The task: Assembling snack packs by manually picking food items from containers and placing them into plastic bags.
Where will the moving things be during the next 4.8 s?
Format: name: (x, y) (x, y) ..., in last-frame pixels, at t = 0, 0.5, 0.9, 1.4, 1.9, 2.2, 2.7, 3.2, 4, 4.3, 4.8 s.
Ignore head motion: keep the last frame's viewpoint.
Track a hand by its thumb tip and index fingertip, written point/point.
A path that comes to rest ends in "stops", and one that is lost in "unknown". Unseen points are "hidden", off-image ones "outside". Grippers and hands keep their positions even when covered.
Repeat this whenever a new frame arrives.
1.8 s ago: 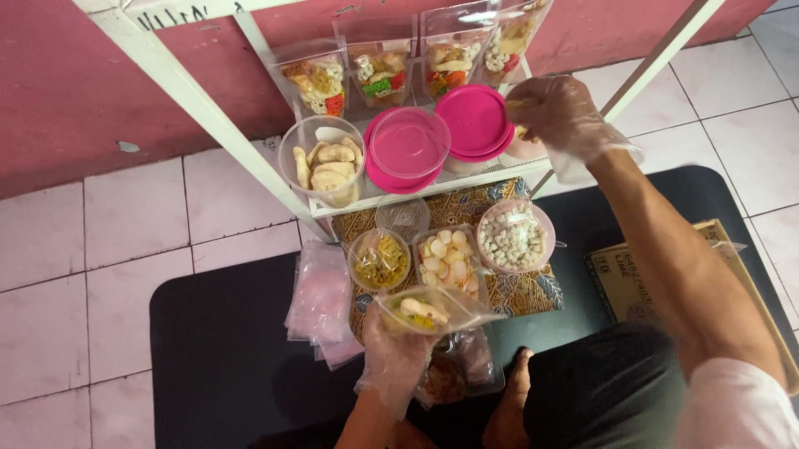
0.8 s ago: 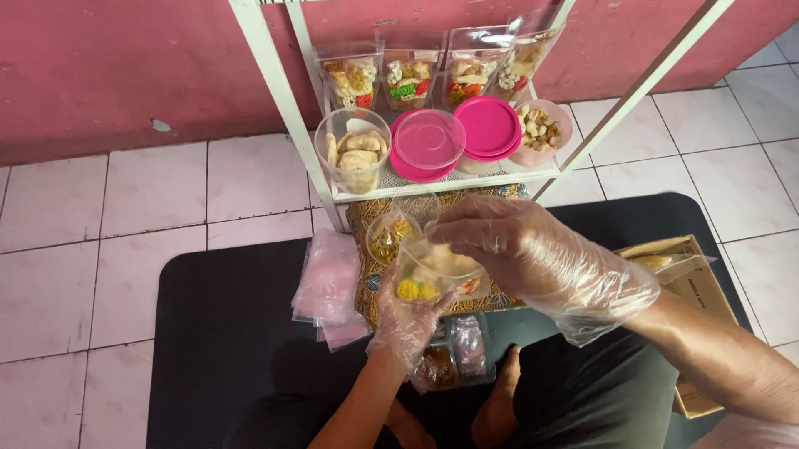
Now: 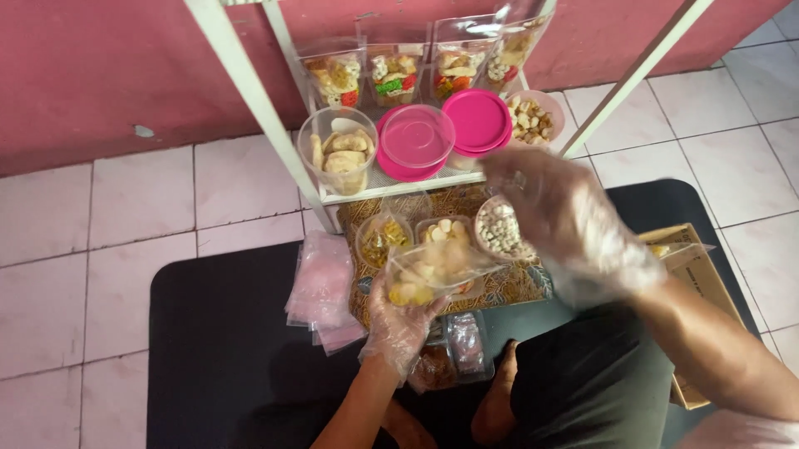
clear stand-up zip pouch: (431, 271) (434, 278) (432, 274) (426, 276) (430, 282) (428, 282) (404, 278) (416, 272) (423, 278) (417, 288) (418, 288)
handful of beige and brown snack pieces: hidden hidden (526, 120) (463, 244) hidden hidden hidden hidden hidden hidden hidden
small packet of white snack balls: hidden hidden hidden hidden hidden hidden hidden (496, 216) (462, 276) hidden hidden
left hand: (387, 267)/(415, 260) (385, 264)/(406, 260) (385, 263)/(413, 257) (388, 263)/(413, 256) (388, 263)/(417, 262) (374, 267)/(407, 266) (368, 265)/(394, 266) (372, 261)/(399, 257) (381, 264)/(403, 268) (393, 263)/(407, 277) (398, 281)/(408, 292)
right hand: (499, 188)/(488, 177) (545, 124)/(539, 125) (537, 126)/(545, 130) (471, 257)/(469, 241) (472, 283)/(461, 267) (499, 246)/(497, 239) (525, 195)/(532, 191) (497, 214)/(509, 203) (481, 269)/(466, 268) (483, 308)/(453, 299) (417, 338)/(425, 351)

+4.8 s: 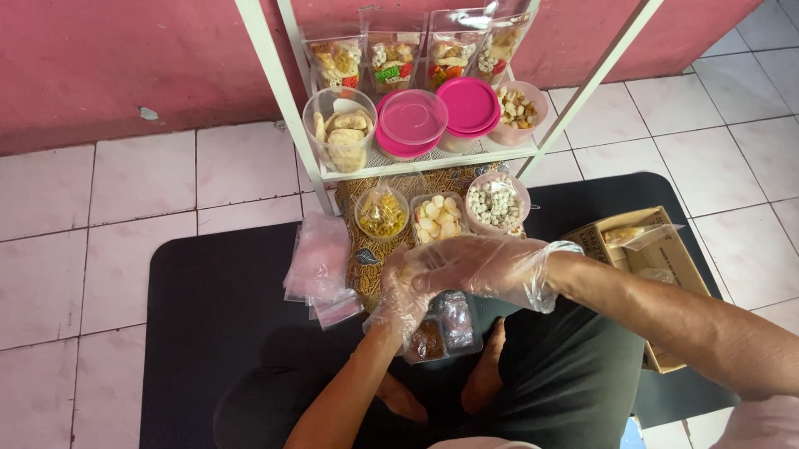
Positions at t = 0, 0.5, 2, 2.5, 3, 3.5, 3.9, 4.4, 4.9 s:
clear stand-up zip pouch: (418, 259) (416, 250) (346, 218) (401, 225) (417, 233) (451, 235) (447, 224) (443, 235) (438, 233)
small packet of yellow snacks: hidden hidden (416, 196) (434, 214) (463, 207) (491, 202) (496, 220) (479, 237) (451, 237)
left hand: (399, 253)/(408, 263) (398, 238)/(417, 235) (308, 221)/(339, 212) (367, 230)/(388, 222) (370, 237)/(385, 222) (442, 270)/(439, 217) (410, 241)/(413, 203) (426, 241)/(413, 213) (420, 243)/(409, 217)
right hand: (423, 281)/(428, 300) (415, 270)/(407, 247) (419, 183)/(417, 176) (456, 214)/(449, 205) (450, 215)/(448, 212) (504, 214)/(489, 207) (505, 224)/(510, 223) (505, 217)/(477, 222) (466, 232)/(445, 228)

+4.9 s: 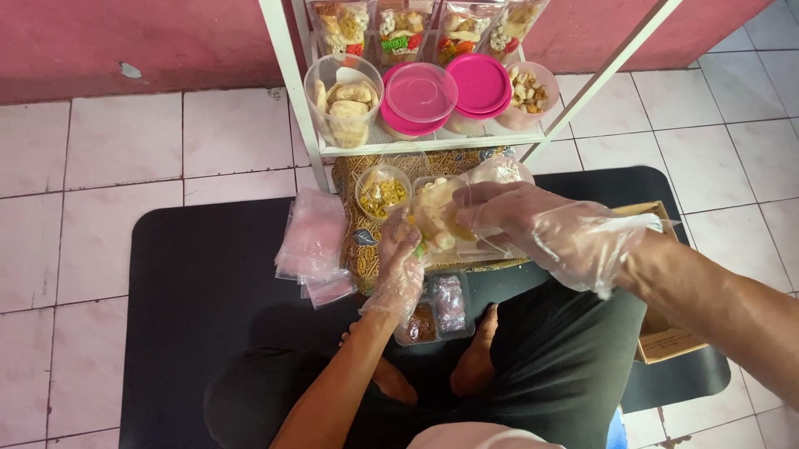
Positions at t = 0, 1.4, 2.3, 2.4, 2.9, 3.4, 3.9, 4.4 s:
clear stand-up zip pouch: (439, 218) (417, 227) (384, 231) (388, 236) (361, 231) (362, 202) (376, 197) (381, 195)
left hand: (422, 228)/(409, 200) (383, 217)/(414, 208) (361, 226)/(388, 217) (364, 228)/(396, 214) (354, 214)/(379, 201) (345, 204)/(359, 197) (335, 209)/(358, 197) (338, 202)/(363, 194)
right hand: (478, 220)/(452, 214) (430, 258)/(427, 211) (493, 190)/(493, 181) (493, 191)/(495, 178) (492, 203)/(492, 196) (447, 305)/(449, 310) (426, 296)/(428, 291) (418, 300)/(427, 303)

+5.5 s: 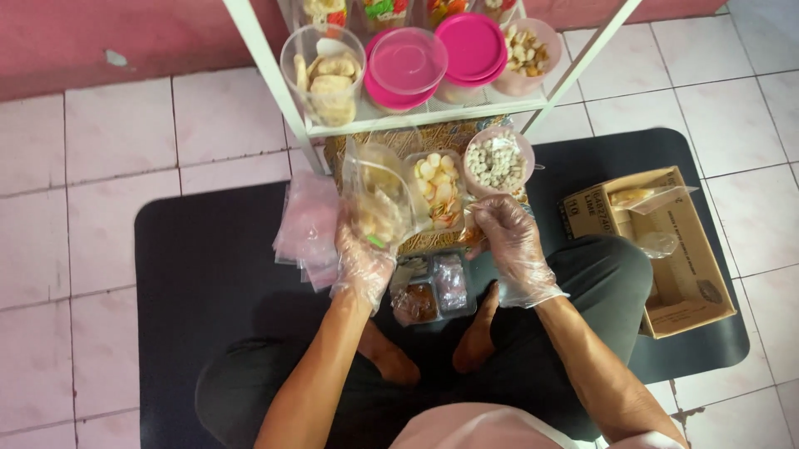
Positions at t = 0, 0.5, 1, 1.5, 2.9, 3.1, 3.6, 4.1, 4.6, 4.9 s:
small sachet of red-brown seasoning: (472, 232) (476, 221) (466, 221) (479, 226) (386, 194) (384, 205) hidden hidden hidden hidden
right hand: (480, 213)/(478, 207) (486, 202)/(489, 198) (476, 211)/(481, 207) (484, 207)/(482, 215) (400, 175)/(367, 176) (384, 174)/(360, 179) (427, 232)/(386, 217) (410, 242)/(372, 211) (416, 235)/(395, 234) (431, 233)/(388, 235)

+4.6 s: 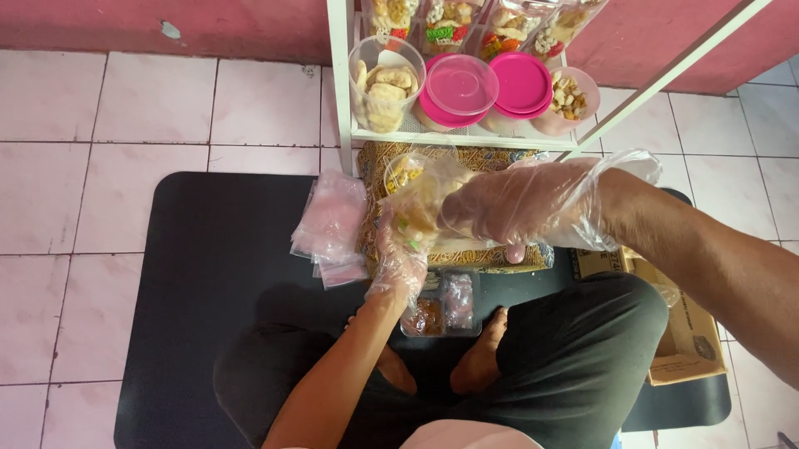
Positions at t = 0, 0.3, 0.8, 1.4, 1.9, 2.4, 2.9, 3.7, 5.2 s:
clear stand-up zip pouch: (418, 206) (420, 206) (424, 205) (471, 216) (440, 205) (418, 189) (415, 187) (418, 187) (405, 198)
small sachet of pale seasoning: hidden hidden hidden hidden hidden hidden hidden (426, 281) (509, 233)
left hand: (389, 201)/(408, 189) (387, 203)/(404, 197) (393, 205)/(415, 194) (383, 203)/(457, 195) (390, 203)/(450, 196) (370, 198)/(405, 185) (357, 198)/(399, 185) (371, 203)/(401, 187) (357, 202)/(396, 189)
right hand: (486, 237)/(459, 234) (504, 238)/(451, 234) (476, 244)/(446, 226) (512, 198)/(506, 202) (463, 205)/(471, 205) (493, 262)/(502, 257) (415, 291)/(418, 279) (426, 286)/(431, 283) (503, 239)/(513, 241)

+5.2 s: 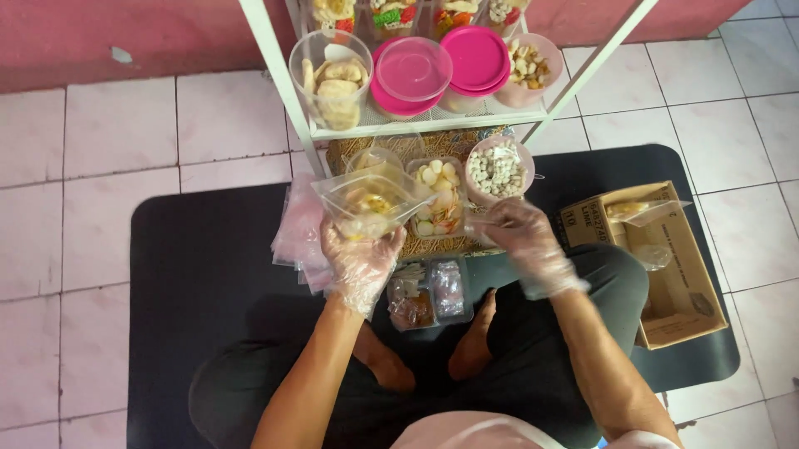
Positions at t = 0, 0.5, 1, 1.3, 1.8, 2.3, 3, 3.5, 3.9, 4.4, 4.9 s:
clear stand-up zip pouch: (371, 202) (378, 204) (381, 207) (381, 208) (383, 207) (378, 195) (372, 201) (372, 216) (369, 218) (374, 197) (398, 200)
small sachet of pale seasoning: (478, 226) (491, 222) (479, 215) (481, 222) (487, 222) (474, 176) hidden hidden hidden hidden hidden
left hand: (321, 214)/(360, 194) (333, 206)/(370, 194) (336, 208)/(371, 197) (336, 208)/(370, 196) (334, 209)/(373, 197) (331, 209)/(367, 197) (325, 209)/(362, 193) (331, 208)/(364, 198) (334, 209)/(369, 198) (327, 214)/(363, 186) (353, 217)/(389, 197)
right hand: (473, 234)/(484, 234) (486, 225)/(492, 224) (483, 214)/(487, 214) (493, 209)/(493, 213) (491, 215)/(490, 213) (487, 177)/(485, 171) (410, 212)/(394, 208) (384, 202)/(370, 201) (399, 182)/(358, 199) (412, 200)/(399, 153) (428, 194)/(438, 185)

